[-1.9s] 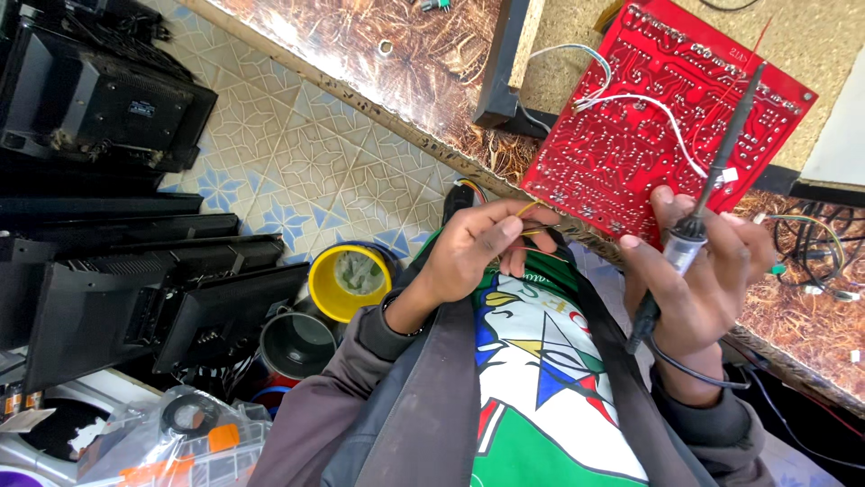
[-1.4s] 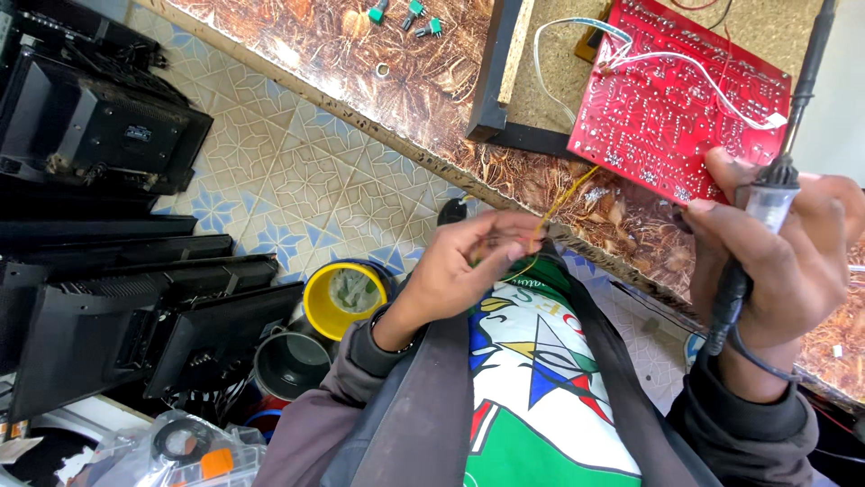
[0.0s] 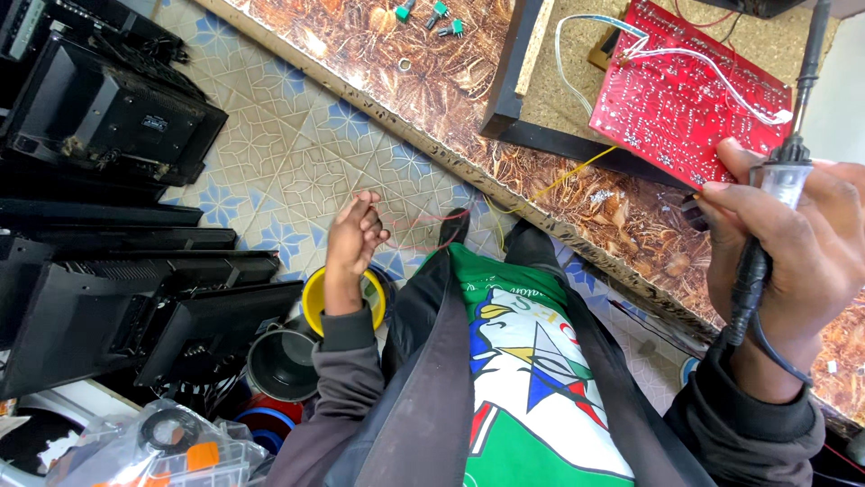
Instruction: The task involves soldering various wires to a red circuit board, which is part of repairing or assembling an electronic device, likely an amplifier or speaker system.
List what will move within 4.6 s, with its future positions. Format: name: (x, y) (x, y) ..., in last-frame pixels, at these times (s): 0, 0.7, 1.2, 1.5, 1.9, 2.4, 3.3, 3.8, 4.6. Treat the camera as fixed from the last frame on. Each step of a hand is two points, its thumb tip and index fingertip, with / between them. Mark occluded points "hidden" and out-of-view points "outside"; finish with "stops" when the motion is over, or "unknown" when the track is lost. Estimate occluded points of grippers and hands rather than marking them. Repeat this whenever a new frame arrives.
red circuit board: (692, 97) (696, 89) (706, 86) (709, 87) (705, 93) (706, 92) (711, 89) stops
soldering iron: (783, 179) (787, 170) (803, 158) (800, 160) (795, 167) (794, 167) (808, 161) (809, 160) (816, 157)
yellow, red and brown wire harness with white connector: (459, 216) (464, 212) (564, 171) (514, 210) (553, 184) (530, 209) (494, 212) (468, 219) (445, 227)
left hand: (368, 196)/(379, 198) (404, 189)/(398, 188) (491, 234)/(491, 242) (492, 211)/(474, 188) (491, 196)/(480, 210) (502, 204)/(497, 212) (460, 194)/(460, 192) (416, 200)/(413, 187) (307, 197)/(321, 199)
right hand: (709, 198)/(714, 194) (711, 193)/(714, 185) (727, 178)/(727, 177) (722, 187)/(727, 177) (716, 193)/(723, 186) (710, 190)/(715, 184) (734, 186)/(731, 182) (735, 183)/(733, 180) (740, 179)/(739, 173)

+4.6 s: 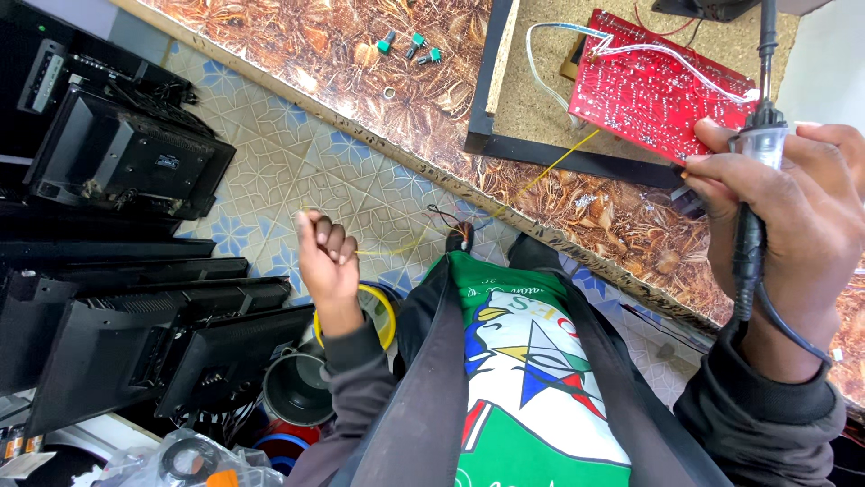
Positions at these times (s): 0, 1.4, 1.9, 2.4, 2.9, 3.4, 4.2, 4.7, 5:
red circuit board: (662, 88) (740, 92) (730, 98) (713, 101) (692, 104) (667, 109) (625, 163) (605, 164) (602, 164)
soldering iron: (761, 142) hidden hidden hidden hidden (736, 187) (775, 317) outside outside
yellow, red and brown wire harness with white connector: (432, 235) (593, 103) (609, 102) (612, 103) (618, 102) (611, 156) hidden hidden hidden
left hand: (305, 218)/(319, 219) (631, 81)/(629, 70) (643, 75)/(633, 61) (644, 75)/(641, 61) (650, 75)/(645, 65) (573, 173)/(567, 159) (522, 214)/(519, 201) stops
right hand: (695, 168)/(696, 163) (806, 90)/(781, 71) (816, 78)/(795, 87) unknown

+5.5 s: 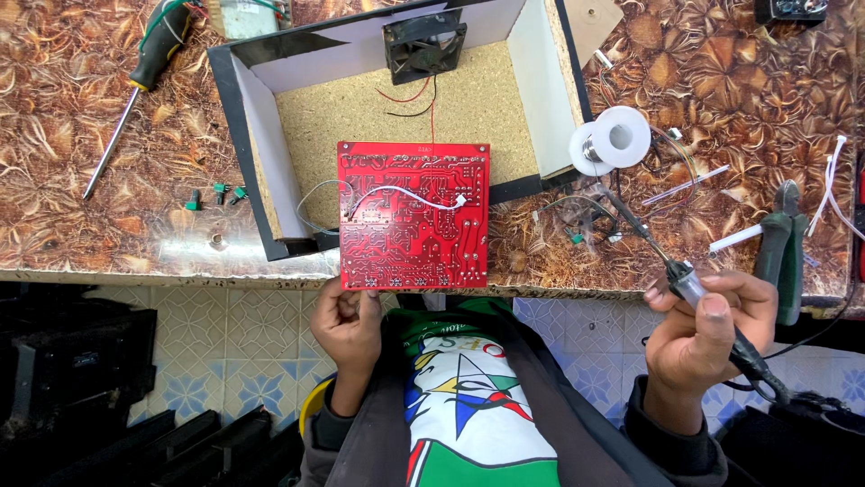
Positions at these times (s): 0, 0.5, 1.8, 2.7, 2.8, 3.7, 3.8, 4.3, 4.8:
soldering iron: (687, 285) (688, 286) (612, 304) (553, 285) (540, 287) (492, 291) (491, 289) (490, 289) (507, 286)
right hand: (712, 298)/(711, 284) (713, 299)/(713, 282) (632, 321)/(608, 287) (568, 304)/(566, 274) (557, 304)/(557, 275) (502, 299)/(509, 273) (502, 299)/(508, 273) (498, 295)/(508, 270) (518, 299)/(529, 268)

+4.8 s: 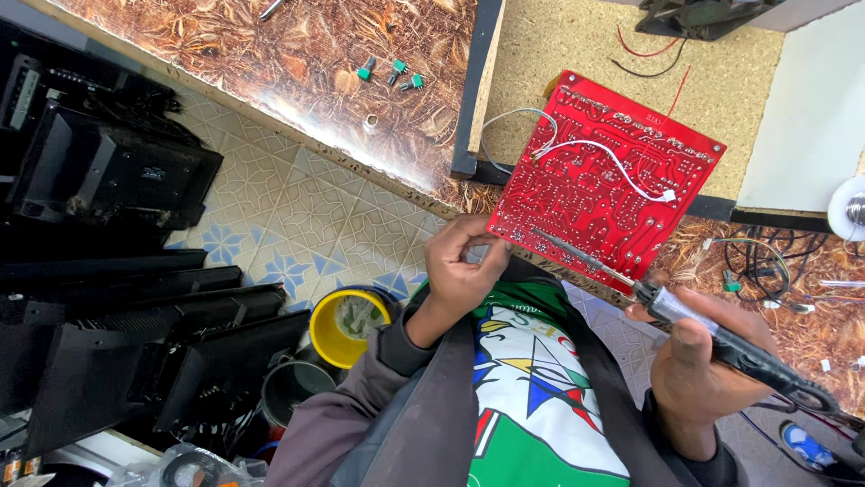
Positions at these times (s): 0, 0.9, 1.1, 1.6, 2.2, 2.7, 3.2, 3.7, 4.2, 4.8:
red circuit board: (605, 181) (604, 180) (605, 181) (605, 182) (625, 183) (725, 158) (754, 127) stops
soldering iron: (668, 304) (681, 308) (677, 309) (650, 293) (662, 271) (849, 218) outside outside outside outside
yellow, red and brown wire harness with white connector: hidden hidden hidden hidden (501, 244) (527, 223) (463, 210) (473, 228) (457, 226) (535, 266)
left hand: (507, 238)/(503, 222) (506, 239)/(504, 220) (505, 238)/(504, 221) (501, 239)/(499, 222) (512, 255)/(514, 241) (517, 278)/(524, 274) (451, 268)/(456, 261) (457, 265)/(462, 257) (444, 255)/(443, 244) (475, 285)/(471, 269)
right hand: (688, 326)/(695, 296) (700, 334)/(709, 301) (697, 337)/(710, 304) (615, 296)/(599, 294) (621, 287)/(608, 275) (773, 238)/(793, 223) (862, 134)/outside (850, 133)/outside (844, 133)/outside (849, 140)/outside

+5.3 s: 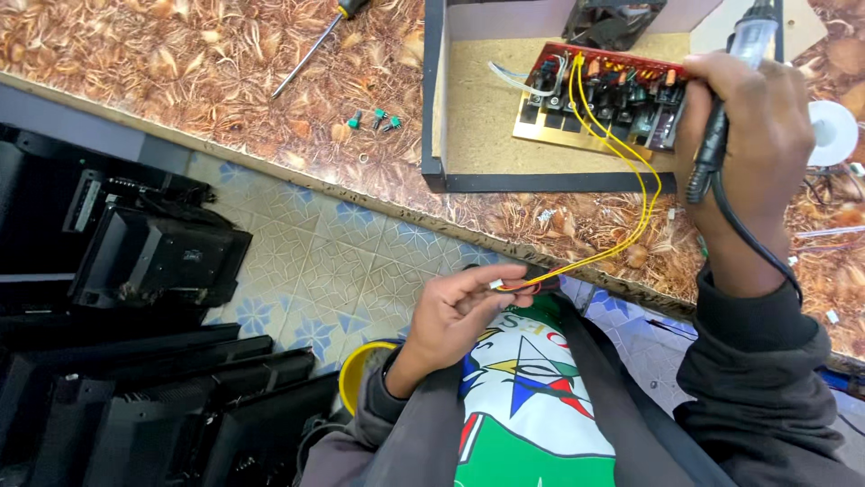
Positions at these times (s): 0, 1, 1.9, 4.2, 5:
red circuit board: (608, 97) (610, 79) (630, 81) stops
soldering iron: (752, 43) (758, 16) (613, 297) (856, 361) (606, 244)
yellow, red and brown wire harness with white connector: (581, 262) (482, 249) (576, 279) (557, 283) (507, 222)
left hand: (509, 301)/(522, 271) (440, 282)/(437, 272) (517, 299)/(521, 263) (463, 295)/(471, 284) (540, 273)/(542, 237)
right hand: (699, 76)/(692, 61) (691, 62)/(703, 37) (546, 299)/(550, 305) (863, 251)/(849, 210) (573, 265)/(551, 259)

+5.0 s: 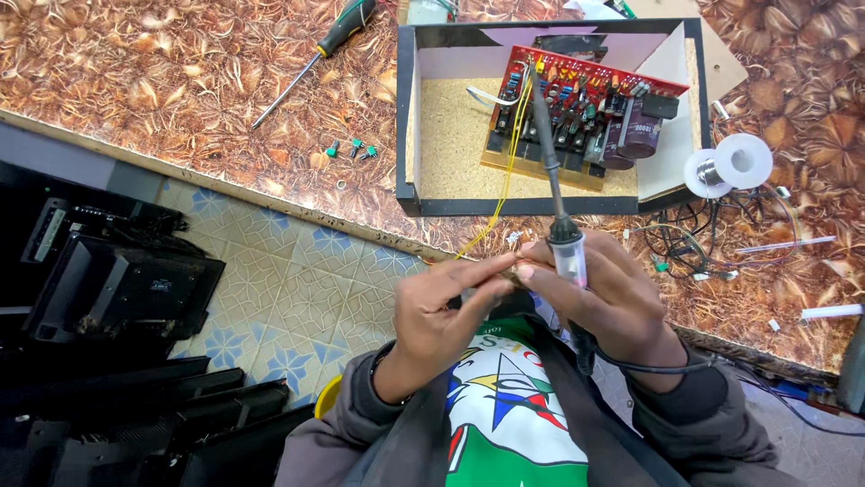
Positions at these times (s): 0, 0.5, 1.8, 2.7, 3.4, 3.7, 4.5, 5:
red circuit board: (584, 115) (584, 115) (584, 115) (570, 116) (573, 122) (574, 128) (543, 197) (548, 197)
soldering iron: (569, 257) (635, 208) (608, 151) (677, 55) (679, 75) (677, 91) (616, 265) (581, 266)
yellow, red and brown wire harness with white connector: (480, 239) (491, 205) (514, 178) (506, 118) (508, 124) (507, 130) hidden hidden
left hand: (512, 286)/(512, 252) (463, 183)/(464, 177) (540, 180)/(534, 160) (542, 84)/(538, 83) (537, 88)/(536, 90) (536, 97)/(533, 94) (488, 237)/(479, 233) (483, 250)/(473, 245)
right hand: (541, 277)/(521, 272) (576, 215)/(568, 226) (561, 176)/(560, 177) (629, 88)/(629, 72) (631, 100)/(630, 89) (627, 110)/(627, 105) (569, 257)/(565, 270) (549, 267)/(542, 275)

